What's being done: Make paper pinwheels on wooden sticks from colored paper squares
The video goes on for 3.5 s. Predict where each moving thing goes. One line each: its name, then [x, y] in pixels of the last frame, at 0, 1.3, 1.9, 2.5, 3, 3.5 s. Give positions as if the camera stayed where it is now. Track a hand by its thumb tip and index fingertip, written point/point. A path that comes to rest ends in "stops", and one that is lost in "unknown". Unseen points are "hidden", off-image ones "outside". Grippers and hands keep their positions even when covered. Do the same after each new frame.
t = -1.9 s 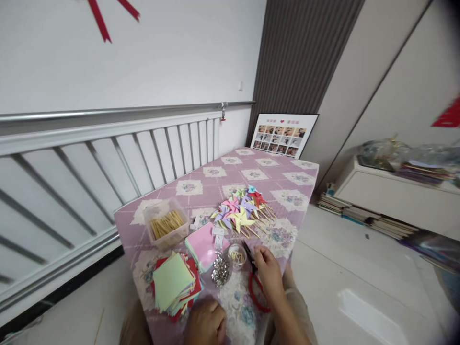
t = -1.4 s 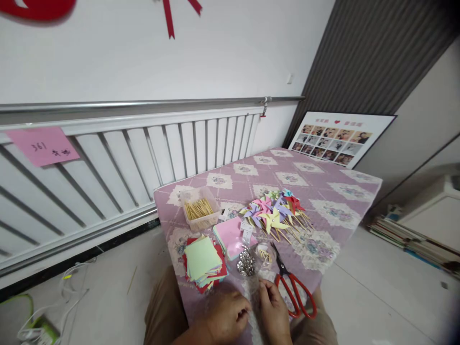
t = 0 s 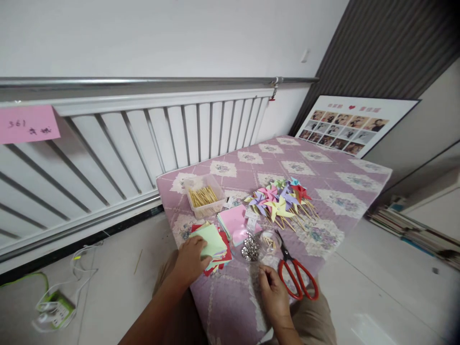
light green paper square: [209, 240] [210, 239] [210, 239] [209, 238] [193, 223] hidden
left hand: [208, 257]/[208, 245] [207, 255]/[208, 246] [206, 255]/[206, 245] [201, 243]/[201, 249] [190, 228]/[190, 234] unknown

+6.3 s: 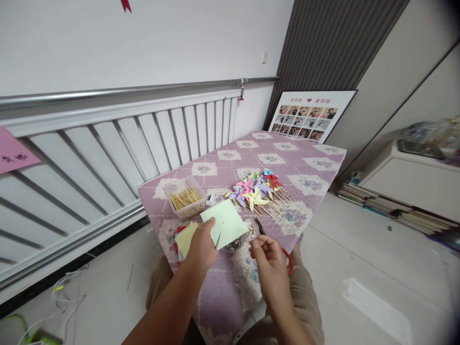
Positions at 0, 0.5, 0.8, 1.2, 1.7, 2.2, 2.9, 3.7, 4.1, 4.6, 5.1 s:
light green paper square: hidden [225, 230] [228, 236] [225, 245] [228, 246] [232, 246] [237, 244] [235, 246] [234, 245] [236, 258] [236, 257]
right hand: [253, 240]/[256, 237] [235, 252]/[229, 245] [239, 252]/[238, 258] [237, 261]/[237, 261] [237, 266]/[231, 259] [239, 268]/[232, 261] [239, 257]/[241, 267] [237, 255]/[242, 267] [235, 255]/[242, 267] [240, 257]/[237, 255] [233, 259]/[230, 260]

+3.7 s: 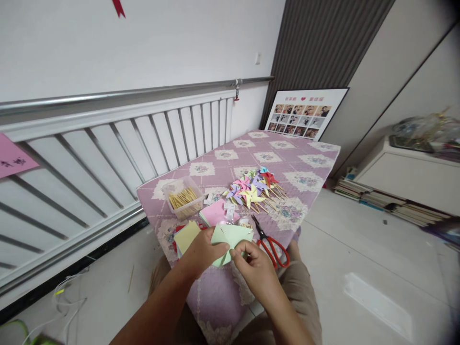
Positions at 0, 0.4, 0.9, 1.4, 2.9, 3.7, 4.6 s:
light green paper square: [231, 241] [230, 239] [231, 251] [231, 251] [228, 239] stops
left hand: [227, 246]/[231, 240] [225, 247]/[229, 240] [224, 253]/[235, 238] [222, 251]/[237, 233] [227, 238]/[230, 234] [229, 240]/[232, 237] [231, 241]/[232, 241]
right hand: [232, 249]/[238, 260] [231, 248]/[237, 260] [234, 250]/[232, 249] [228, 253]/[225, 254] [240, 243]/[245, 233] [234, 254]/[232, 258] [234, 245]/[239, 255]

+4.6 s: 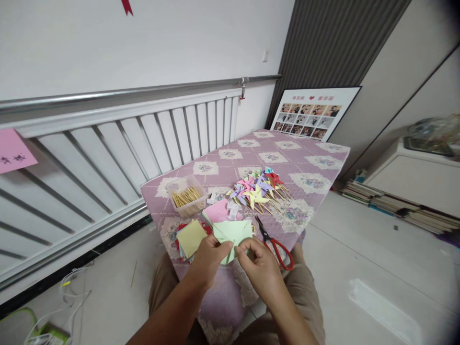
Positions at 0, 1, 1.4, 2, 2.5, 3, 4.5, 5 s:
left hand: [235, 242]/[236, 242] [231, 242]/[234, 241] [229, 247]/[232, 249] [220, 238]/[219, 230] [232, 243]/[233, 240] [225, 236]/[225, 237] [227, 242]/[228, 243] [231, 243]/[232, 242]
right hand: [237, 246]/[242, 256] [247, 240]/[246, 230] [232, 247]/[230, 240] [236, 241]/[235, 235] [232, 241]/[232, 234] [234, 242]/[233, 236] [231, 251]/[233, 258] [234, 246]/[238, 256]

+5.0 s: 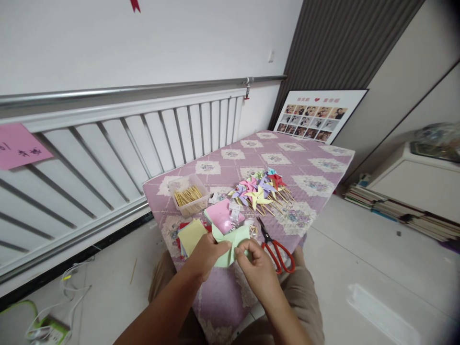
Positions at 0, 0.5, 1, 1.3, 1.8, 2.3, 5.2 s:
left hand: [233, 243]/[235, 243] [233, 245]/[235, 244] [230, 247]/[231, 249] [228, 250]/[230, 253] [228, 248]/[229, 251] [234, 249]/[233, 237] unknown
right hand: [237, 247]/[241, 257] [237, 249]/[242, 259] [239, 243]/[240, 233] [232, 249]/[230, 246] [232, 247]/[231, 246] [239, 238]/[239, 235] [243, 261]/[239, 263]

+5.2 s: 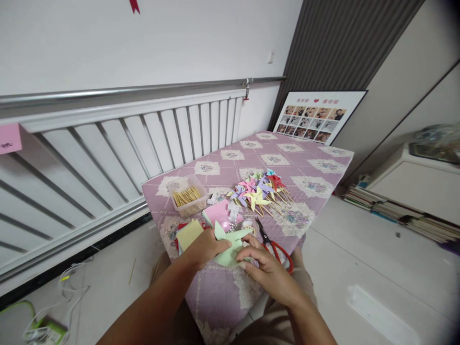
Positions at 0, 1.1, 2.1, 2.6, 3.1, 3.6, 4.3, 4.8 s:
light green paper square: [231, 243] [233, 243] [216, 259] [217, 270] [217, 269] [217, 270] [216, 269] [221, 271]
small metal thumbtack: hidden hidden hidden hidden hidden hidden [240, 267] [240, 278]
right hand: [240, 262]/[236, 264] [242, 249]/[245, 257] [248, 239]/[247, 243] [228, 229]/[229, 231] [223, 231]/[225, 227] unknown

